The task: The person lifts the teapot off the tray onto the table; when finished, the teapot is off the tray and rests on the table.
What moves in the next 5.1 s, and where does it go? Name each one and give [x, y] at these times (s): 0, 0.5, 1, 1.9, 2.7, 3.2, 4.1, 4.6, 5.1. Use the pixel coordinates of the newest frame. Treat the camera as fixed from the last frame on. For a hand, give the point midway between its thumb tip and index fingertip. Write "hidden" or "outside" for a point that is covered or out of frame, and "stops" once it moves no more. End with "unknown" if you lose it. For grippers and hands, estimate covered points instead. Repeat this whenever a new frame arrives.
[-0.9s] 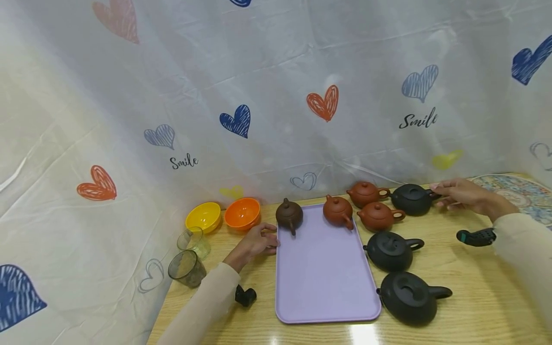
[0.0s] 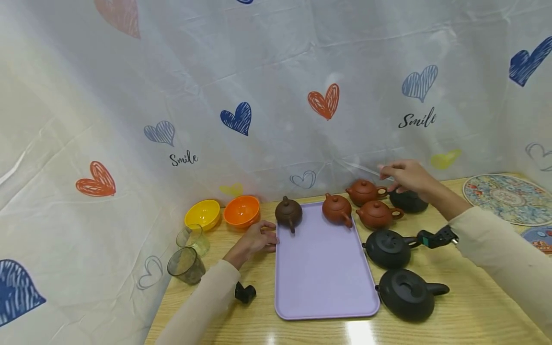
dark brown clay teapot: [288, 214] [288, 214] [288, 212] [287, 214] [365, 202] [424, 213] [422, 224] stops
right hand: [377, 172] [299, 209] [287, 226] [296, 218] [385, 205] [451, 215] [447, 223] [413, 200] [343, 198]

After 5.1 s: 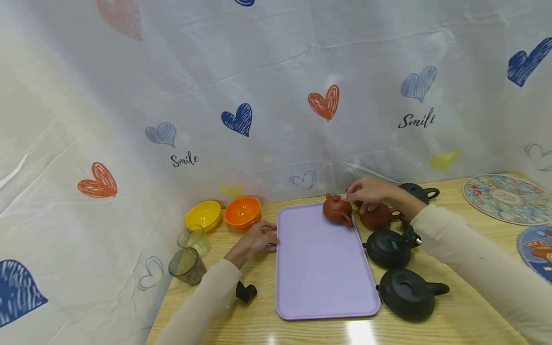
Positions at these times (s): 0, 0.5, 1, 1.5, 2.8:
red clay teapot: [337, 210] [332, 210] [330, 209] [331, 212] [446, 259]
right hand: [344, 198] [339, 213] [341, 219] [344, 211] [468, 255]

